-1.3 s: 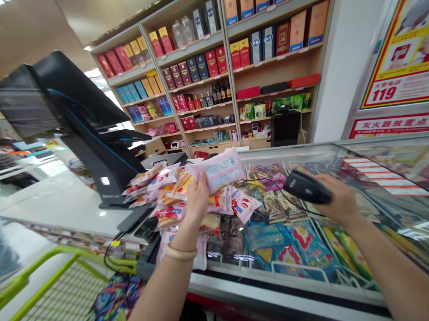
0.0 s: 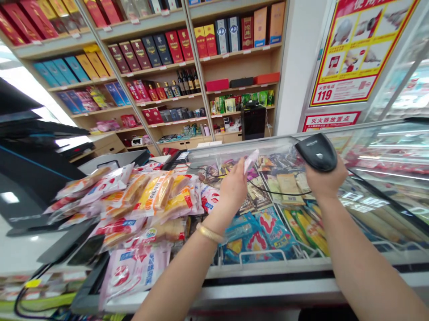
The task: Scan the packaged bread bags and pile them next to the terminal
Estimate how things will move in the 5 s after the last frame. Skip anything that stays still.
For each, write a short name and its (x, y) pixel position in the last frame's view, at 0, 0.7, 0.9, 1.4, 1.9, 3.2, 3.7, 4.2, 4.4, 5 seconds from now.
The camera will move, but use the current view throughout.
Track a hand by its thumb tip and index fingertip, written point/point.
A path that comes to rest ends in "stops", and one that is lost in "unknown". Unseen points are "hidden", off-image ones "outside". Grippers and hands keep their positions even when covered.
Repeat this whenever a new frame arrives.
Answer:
black handheld barcode scanner: (317, 152) (297, 159) (290, 163) (283, 167) (275, 176) (291, 161) (301, 159) (290, 163) (283, 166) (274, 173)
pink and white bread bag: (251, 160) (269, 176) (269, 176) (269, 176) (269, 176) (269, 176) (269, 176) (269, 176) (269, 176) hidden
pink and white bread bag: (210, 198) (210, 198) (209, 192) (209, 187) (223, 180) (246, 172) (250, 170) (247, 177) stops
left hand: (240, 174)/(243, 160) (240, 194)/(234, 175) (225, 201)/(219, 186) (221, 192)/(225, 182) (211, 176)/(213, 170) (236, 190)/(243, 170) (249, 183)/(257, 169) (215, 196)/(216, 179) (180, 203)/(169, 186) (154, 202)/(153, 194)
right hand: (304, 160)/(316, 156) (293, 166)/(299, 165) (285, 169)/(293, 164) (284, 174)/(286, 169) (274, 181)/(274, 175) (288, 169)/(294, 165) (300, 166)/(304, 163) (287, 170)/(296, 167) (283, 173)/(288, 169) (276, 178)/(276, 174)

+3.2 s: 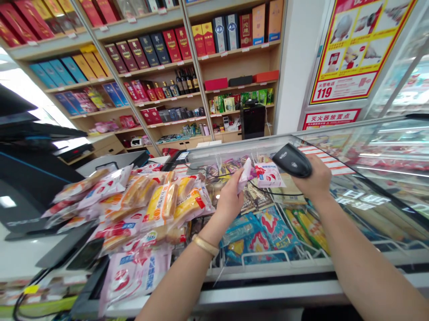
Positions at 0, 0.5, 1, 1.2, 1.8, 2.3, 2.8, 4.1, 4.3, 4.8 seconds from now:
black handheld barcode scanner: (292, 160) (302, 158) (291, 162) (285, 166) (275, 173) (272, 178) (271, 178) (276, 171) (276, 171) (272, 176)
yellow and orange bread bag: (161, 203) (161, 203) (161, 203) (166, 196) (154, 194) (219, 176) (222, 179) (229, 177) (225, 181) (225, 181)
left hand: (237, 191)/(244, 170) (250, 183)/(258, 169) (215, 197)/(217, 179) (180, 204)/(169, 187) (154, 204)/(153, 196) (222, 181)/(217, 178) (227, 186)/(222, 181) (237, 194)/(236, 171) (213, 203)/(210, 180) (187, 194)/(186, 185)
right hand: (290, 168)/(295, 164) (302, 165)/(306, 162) (288, 169)/(297, 166) (285, 172)/(290, 168) (278, 178)/(278, 174) (272, 183)/(271, 178) (270, 185)/(268, 179) (280, 177)/(278, 170) (279, 177)/(278, 171) (273, 181)/(274, 177)

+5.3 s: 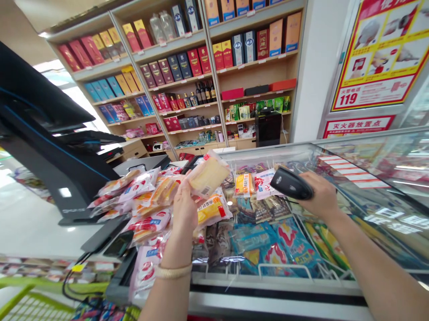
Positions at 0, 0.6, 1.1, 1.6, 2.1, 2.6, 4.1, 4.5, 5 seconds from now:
black handheld barcode scanner: (291, 184) (293, 188) (282, 197) (291, 185) (295, 179) (294, 180) (287, 190) (280, 202) (279, 203)
yellow and orange bread bag: (208, 175) (233, 178) (232, 177) (240, 177) (246, 176) (244, 179) stops
yellow and orange bread bag: (211, 210) (211, 210) (211, 210) (211, 210) (211, 210) (208, 210) (227, 186) (235, 193) (235, 193)
left hand: (188, 178)/(193, 173) (217, 184)/(215, 176) (219, 186)/(214, 175) unknown
right hand: (294, 189)/(293, 184) (290, 193)/(289, 186) (282, 202)/(278, 198) (288, 192)/(290, 187) (293, 187)/(298, 186) (292, 189)/(296, 186) (284, 196)/(285, 190) (286, 206)/(281, 203) (285, 208)/(279, 204)

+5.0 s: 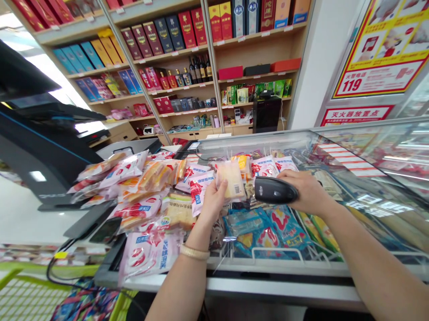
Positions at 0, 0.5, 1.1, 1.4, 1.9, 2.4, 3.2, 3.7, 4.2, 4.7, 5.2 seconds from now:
black handheld barcode scanner: (276, 190) (278, 186) (305, 158) (305, 158) (303, 159) (291, 169) (289, 173) (287, 180) (281, 182) (283, 179) (304, 161)
yellow and orange bread bag: (230, 180) (231, 181) (258, 150) (274, 161) (271, 165) stops
pink and white bread bag: (200, 192) (200, 192) (200, 192) (200, 192) (200, 192) (207, 185) (195, 173) (207, 173) (223, 183) (225, 184) (264, 157)
left hand: (231, 178)/(230, 179) (231, 179)/(229, 179) (248, 163)/(246, 158) (265, 168)/(261, 163) (255, 176)/(249, 159) (225, 200)/(206, 179) (202, 179)/(202, 166) (199, 173)/(201, 166) (218, 181)/(217, 175) (223, 182)/(220, 177) (256, 172)/(265, 157)
right hand: (281, 195)/(276, 192) (282, 190)/(278, 186) (304, 165)/(309, 162) (304, 166)/(308, 161) (302, 167)/(305, 162) (291, 175)/(293, 171) (287, 178)/(289, 173) (284, 184)/(283, 176) (283, 187)/(278, 179) (285, 185)/(283, 177) (302, 168)/(306, 164)

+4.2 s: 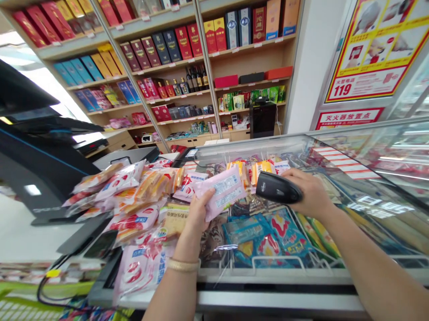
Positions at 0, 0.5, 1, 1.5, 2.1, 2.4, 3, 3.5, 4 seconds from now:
black handheld barcode scanner: (278, 188) (280, 185) (300, 166) (297, 167) (286, 176) (287, 176) (289, 179) (279, 188) (278, 187)
pink and white bread bag: (221, 191) (223, 192) (261, 163) (253, 168) stops
pink and white bread bag: (211, 202) (211, 202) (211, 202) (211, 202) (208, 197) (199, 183) (219, 172) (225, 184) (227, 185)
left hand: (216, 189)/(215, 183) (220, 190)/(218, 184) (253, 178)/(262, 163) (244, 197)/(232, 168) (208, 207)/(213, 191) (198, 193)/(198, 181) (217, 179)/(214, 174) (224, 187)/(219, 183) (224, 188)/(220, 184)
right hand: (280, 193)/(276, 185) (282, 191)/(280, 183) (298, 173)/(302, 169) (298, 175)/(300, 170) (286, 182)/(288, 175) (286, 181)/(288, 176) (285, 184)/(287, 176) (285, 192)/(279, 187) (284, 192)/(279, 186)

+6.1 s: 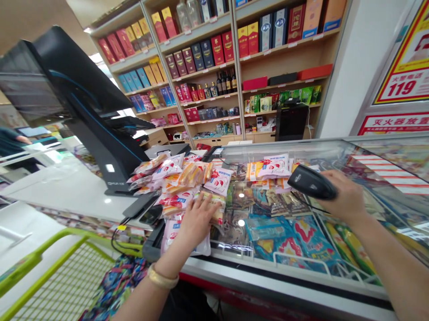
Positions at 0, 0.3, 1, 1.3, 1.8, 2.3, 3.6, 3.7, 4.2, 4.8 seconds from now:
black handheld barcode scanner: (312, 183) (311, 183) (312, 184) (309, 187) (306, 189) (307, 187) (340, 167) (339, 168) (335, 170) (328, 175)
clear bag of pale bread: (212, 207) (216, 204) (239, 166) (246, 176) (250, 182) (250, 182) (262, 166) (260, 168) (256, 195) (253, 203)
left hand: (206, 222)/(220, 204) (208, 212)/(222, 204) (225, 168)/(232, 166) (248, 184)/(238, 174) (252, 190)/(243, 176) (250, 189)/(241, 175) (264, 183)/(262, 160) (263, 184)/(258, 163) (254, 216)/(263, 192) (198, 254)/(202, 220)
right hand: (308, 188)/(311, 181) (310, 188)/(310, 181) (313, 187)/(311, 181) (312, 191)/(308, 184) (310, 194)/(304, 186) (312, 192)/(306, 184) (336, 174)/(344, 170) (335, 175)/(343, 170) (331, 177)/(335, 171) (326, 181)/(330, 176)

